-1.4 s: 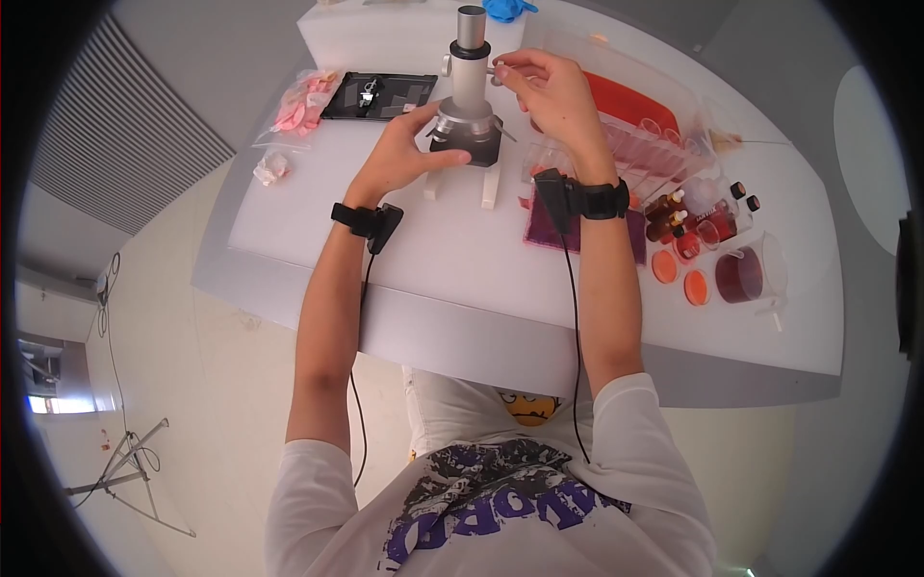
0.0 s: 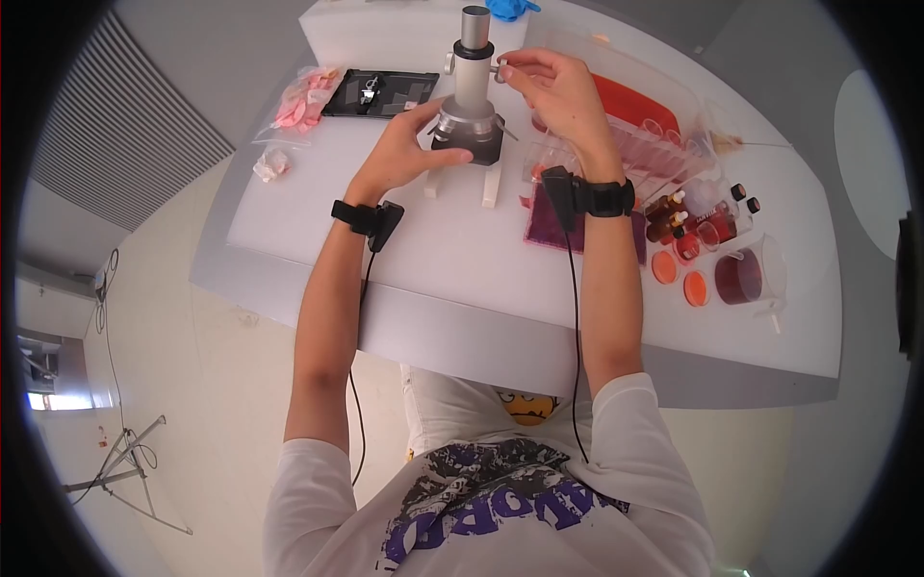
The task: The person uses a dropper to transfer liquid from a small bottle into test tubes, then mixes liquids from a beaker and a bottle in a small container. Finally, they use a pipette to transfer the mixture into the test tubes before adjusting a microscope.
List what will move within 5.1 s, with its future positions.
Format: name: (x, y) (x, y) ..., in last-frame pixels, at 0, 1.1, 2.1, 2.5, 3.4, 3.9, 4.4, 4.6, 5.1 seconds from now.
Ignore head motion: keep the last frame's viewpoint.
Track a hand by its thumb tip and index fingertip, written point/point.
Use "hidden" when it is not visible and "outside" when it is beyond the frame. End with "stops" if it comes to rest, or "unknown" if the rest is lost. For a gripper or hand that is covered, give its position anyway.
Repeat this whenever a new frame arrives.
left hand: (470, 161)/(467, 106) (468, 161)/(461, 98) (469, 160)/(463, 104) (470, 160)/(463, 109) (453, 164)/(443, 104) (449, 168)/(435, 151) (448, 202)/(445, 181) (478, 234)/(476, 211) (674, 291)/(679, 274)
right hand: (502, 70)/(504, 62) (501, 86)/(505, 61) (499, 81)/(507, 62) (496, 72)/(504, 69) (513, 172)/(520, 156) (483, 178)/(493, 157) (490, 202)/(495, 186) (523, 236)/(528, 216) (699, 308)/(706, 288)

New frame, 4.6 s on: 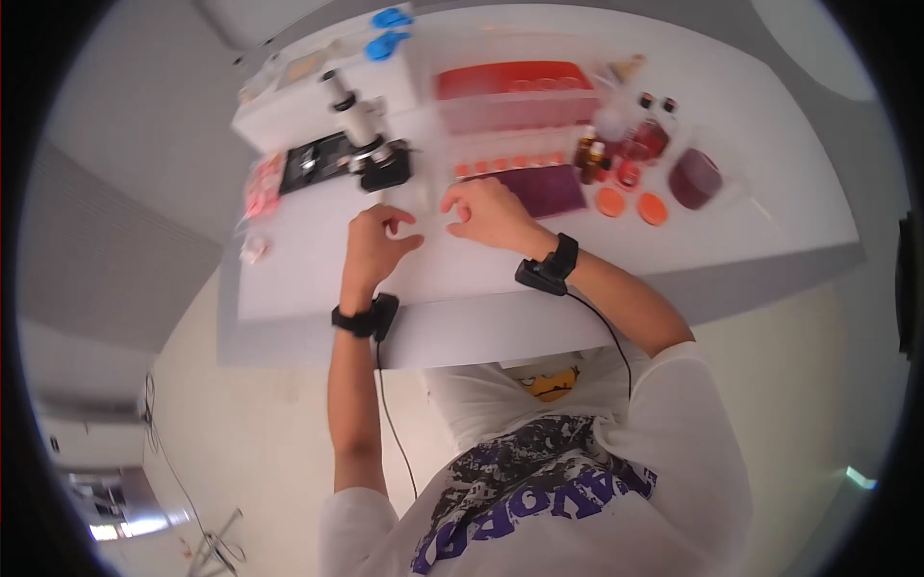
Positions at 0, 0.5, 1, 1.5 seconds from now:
left hand: (418, 240)/(409, 222) (620, 218)/(618, 201) (646, 211)/(643, 196) (647, 211)/(642, 196)
right hand: (454, 227)/(452, 208) (653, 223)/(652, 201) (673, 216)/(672, 202) (675, 213)/(672, 203)

